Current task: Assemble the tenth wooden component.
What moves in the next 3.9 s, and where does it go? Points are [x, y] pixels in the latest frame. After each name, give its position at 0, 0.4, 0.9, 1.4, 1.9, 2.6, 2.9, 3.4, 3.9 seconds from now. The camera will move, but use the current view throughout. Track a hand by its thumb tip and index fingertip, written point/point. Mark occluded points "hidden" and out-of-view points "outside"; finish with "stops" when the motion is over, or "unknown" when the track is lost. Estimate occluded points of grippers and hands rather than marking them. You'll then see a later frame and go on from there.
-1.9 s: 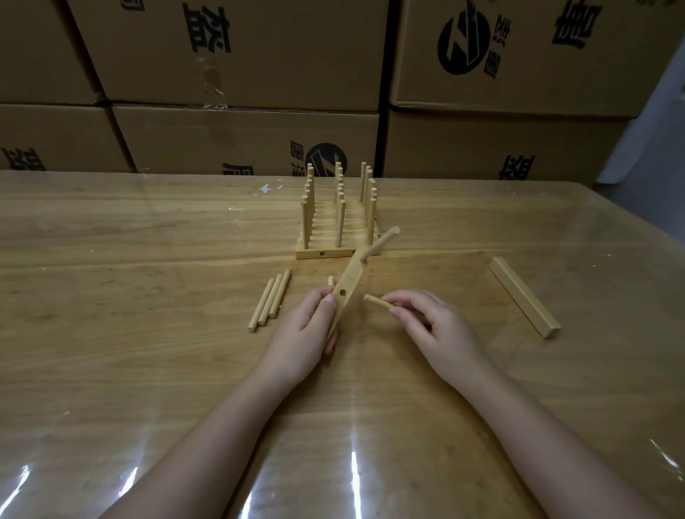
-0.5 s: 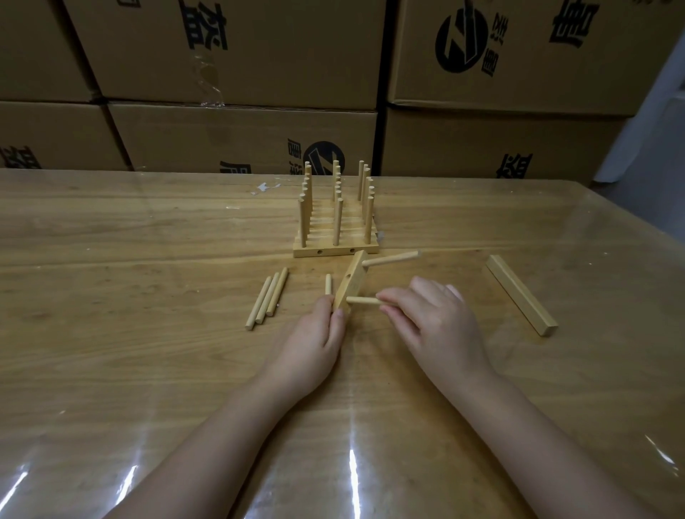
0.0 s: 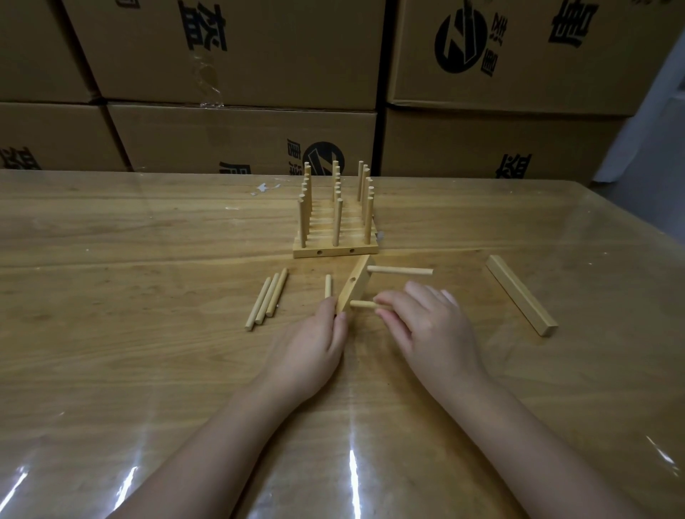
wooden bar with holes and peg: [349, 293] [352, 293] [349, 292] [307, 271] [327, 280] [304, 280] [298, 280] [300, 270] [300, 273]
wooden dowel: [377, 305] [384, 306] [379, 300] [316, 254] [344, 266] [312, 247] [304, 239] [309, 232] [321, 243]
wooden dowel: [329, 288] [329, 288] [329, 288] [329, 288] [339, 301] [349, 298] [372, 303] [357, 295] [367, 297]
left hand: [346, 307]/[343, 294] [348, 310]/[350, 300] [346, 307]/[350, 306] [298, 280]/[321, 287] [318, 286]/[336, 291] [290, 282]/[317, 268] [291, 276]/[316, 273] [301, 277]/[321, 264] [318, 289]/[327, 273]
right hand: [381, 310]/[379, 301] [371, 306]/[382, 268] [387, 296]/[389, 290] [343, 355]/[329, 308] [340, 364]/[326, 325] [368, 330]/[355, 307] [390, 312]/[392, 309] [386, 303]/[375, 292] [398, 294]/[385, 284]

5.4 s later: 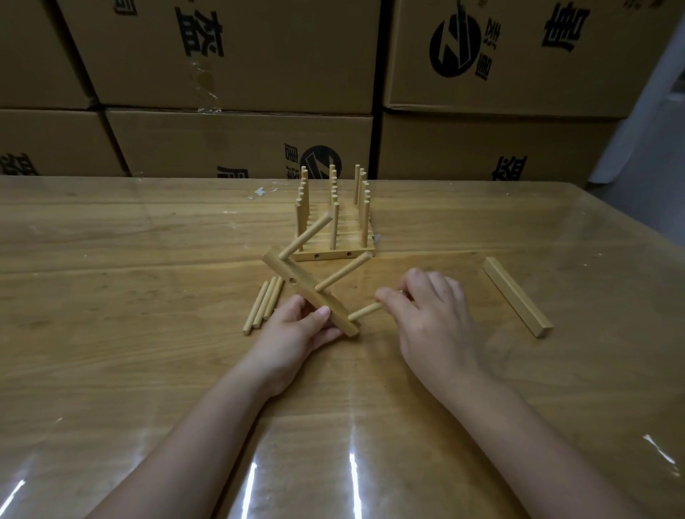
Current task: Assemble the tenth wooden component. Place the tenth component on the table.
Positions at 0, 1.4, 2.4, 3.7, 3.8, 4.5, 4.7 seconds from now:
wooden bar with holes and peg: [311, 292] [318, 298] [324, 296] [335, 261] stops
wooden dowel: [345, 271] [346, 271] [337, 255] [337, 231] stops
wooden dowel: [371, 308] [381, 302] [387, 267] [370, 230] stops
left hand: [327, 309]/[336, 298] [333, 313]/[344, 299] [341, 311]/[346, 307] [344, 317]/[357, 311] [343, 318]/[356, 312] stops
right hand: [403, 304]/[382, 289] [388, 294]/[389, 275] [380, 311]/[377, 297] [375, 252]/[378, 247] [375, 251]/[377, 246] [380, 300]/[370, 279] [390, 318]/[381, 296]

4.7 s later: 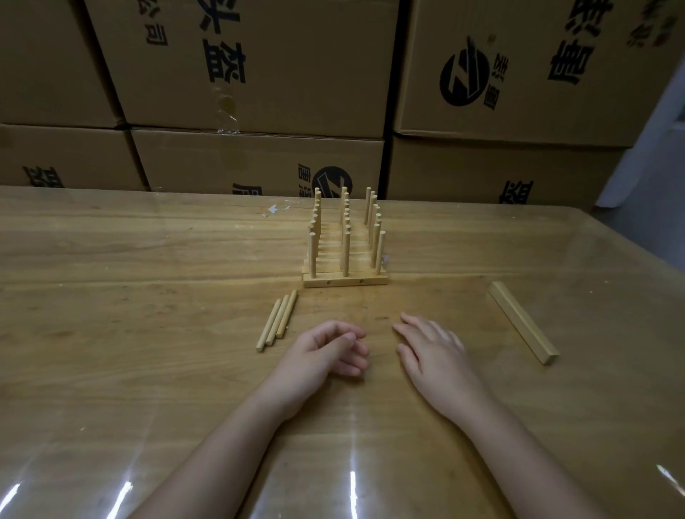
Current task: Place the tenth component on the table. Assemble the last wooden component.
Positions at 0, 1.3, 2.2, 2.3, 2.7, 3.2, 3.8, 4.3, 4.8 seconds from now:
wooden bar with holes: [523, 322] [358, 334] [361, 372] [355, 362] [321, 357] [321, 362] [318, 332] [334, 350] [339, 356]
wooden dowel: [269, 324] [269, 324] [269, 324] [269, 324] [269, 324] [322, 321] [392, 318] [392, 319] [389, 327]
left hand: [352, 336]/[366, 338] [340, 319]/[352, 319] [377, 353]/[385, 344] [371, 341]/[377, 335] [358, 318]/[358, 328] [355, 352]/[367, 356] [326, 307]/[338, 310] [346, 315]/[354, 295] [353, 324]/[366, 302]
right hand: [399, 341]/[390, 318] [413, 332]/[394, 313] [395, 331]/[400, 308] [410, 318]/[405, 306] [312, 336]/[294, 306] [312, 329]/[304, 315] [396, 323]/[386, 307] [387, 328]/[390, 321] [384, 331]/[382, 326]

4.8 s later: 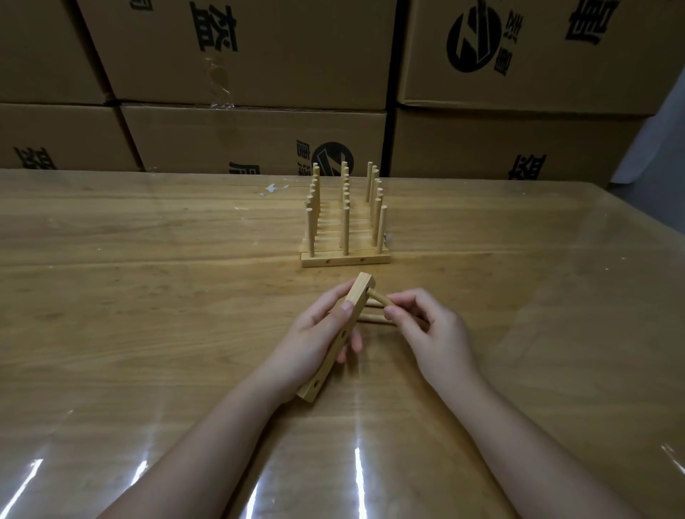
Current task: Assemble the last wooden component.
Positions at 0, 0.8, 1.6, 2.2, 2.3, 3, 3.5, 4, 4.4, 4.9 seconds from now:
wooden bar with holes: [337, 336] [339, 338] [348, 335] [351, 340] [349, 337] [350, 341] [352, 342] [307, 318] stops
wooden dowel: [390, 305] [389, 304] [392, 312] [401, 325] [393, 316] [390, 319] [394, 324] [349, 251] [351, 252] [341, 246]
wooden dowel: [375, 304] [375, 304] [375, 304] [375, 304] [375, 304] [375, 304] [375, 304] [375, 304] [405, 311] [426, 287]
left hand: [351, 302]/[365, 278] [356, 306]/[368, 276] [363, 319]/[376, 281] [369, 324]/[383, 288] [366, 320]/[382, 287] [367, 326]/[381, 288] [375, 328]/[385, 289] [308, 277]/[336, 296] stops
right hand: [385, 309]/[382, 304] [390, 312]/[389, 305] [396, 307]/[385, 295] [399, 317]/[384, 330] [394, 308]/[387, 320] [391, 312]/[394, 338] [394, 315]/[386, 339] [390, 319]/[369, 310] [410, 312]/[398, 289] [416, 287]/[413, 282]

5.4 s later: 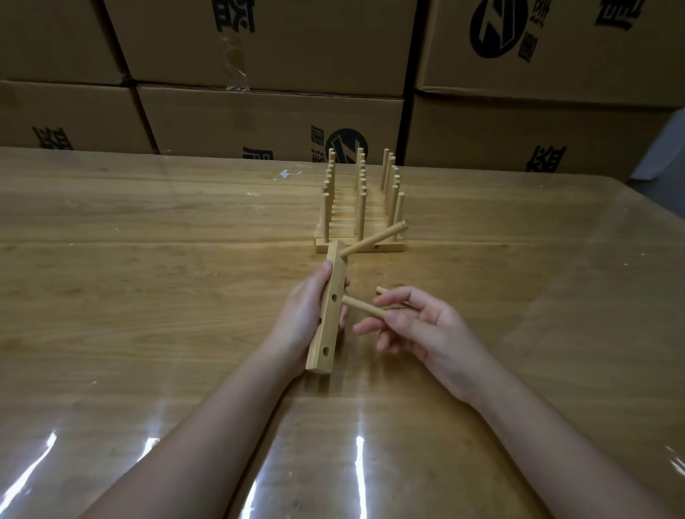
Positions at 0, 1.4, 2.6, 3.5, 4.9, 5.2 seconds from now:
wooden bar with holes: [329, 306] [337, 312] [342, 318] [351, 327] [316, 297] [316, 297]
wooden dowel: [374, 239] [395, 267] [397, 271] [413, 295] [329, 221] [336, 225]
wooden dowel: [375, 310] [374, 313] [369, 316] [375, 330] [339, 258] [346, 264]
wooden dowel: [400, 300] [400, 300] [400, 300] [400, 300] [388, 305] [367, 328]
left hand: [328, 261]/[354, 286] [345, 266]/[350, 289] [347, 272]/[354, 295] [367, 282]/[363, 309] [297, 257]/[328, 273] [299, 258]/[329, 270]
right hand: [385, 313]/[370, 304] [391, 323]/[369, 312] [378, 319]/[379, 330] [369, 320]/[376, 351] [387, 310]/[384, 301] [367, 336]/[366, 326]

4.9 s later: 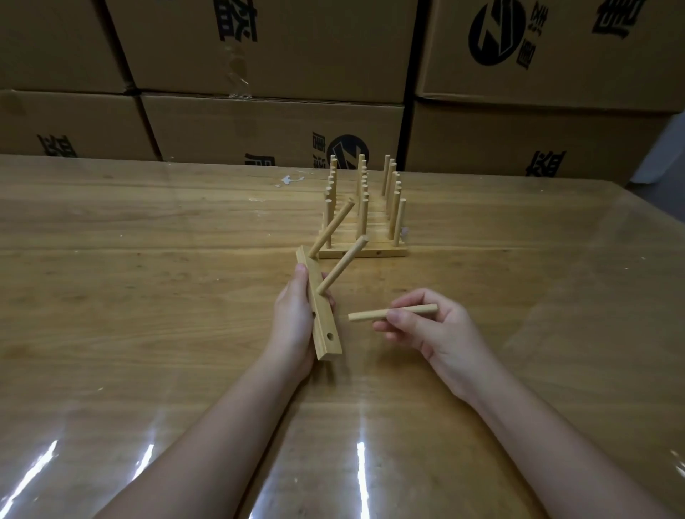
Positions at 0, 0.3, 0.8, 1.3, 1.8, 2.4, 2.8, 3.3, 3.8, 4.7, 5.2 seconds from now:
wooden bar with holes: [319, 303] [319, 303] [317, 305] [317, 306] [321, 308] [323, 309] [327, 309] [332, 314] [339, 316] stops
wooden dowel: [332, 228] [339, 232] [351, 239] [352, 242] [362, 248] [368, 255] [371, 258] [383, 266] [393, 273] stops
wooden dowel: [342, 264] [349, 270] [357, 284] [359, 287] [365, 295] [369, 303] [373, 304] [379, 314] [386, 321] stops
wooden dowel: [393, 312] [373, 334] [358, 345] [354, 348] [352, 352] [355, 358] [341, 357] [339, 364] [343, 369] [380, 373] [387, 372]
left hand: [301, 263]/[331, 279] [302, 264]/[332, 276] [304, 262]/[329, 282] [301, 264]/[324, 279] [310, 264]/[329, 281] [317, 265]/[333, 283] [324, 265]/[338, 285] [329, 269]/[345, 288] [342, 271]/[356, 293] stops
right hand: [390, 315]/[387, 307] [370, 341]/[369, 332] [363, 342]/[349, 335] [365, 337]/[357, 343] [370, 345]/[357, 354] [356, 352]/[342, 349] [350, 356]/[358, 369] [338, 361]/[344, 372] [337, 360]/[337, 378] [382, 318]/[376, 318] [386, 309]/[378, 327]

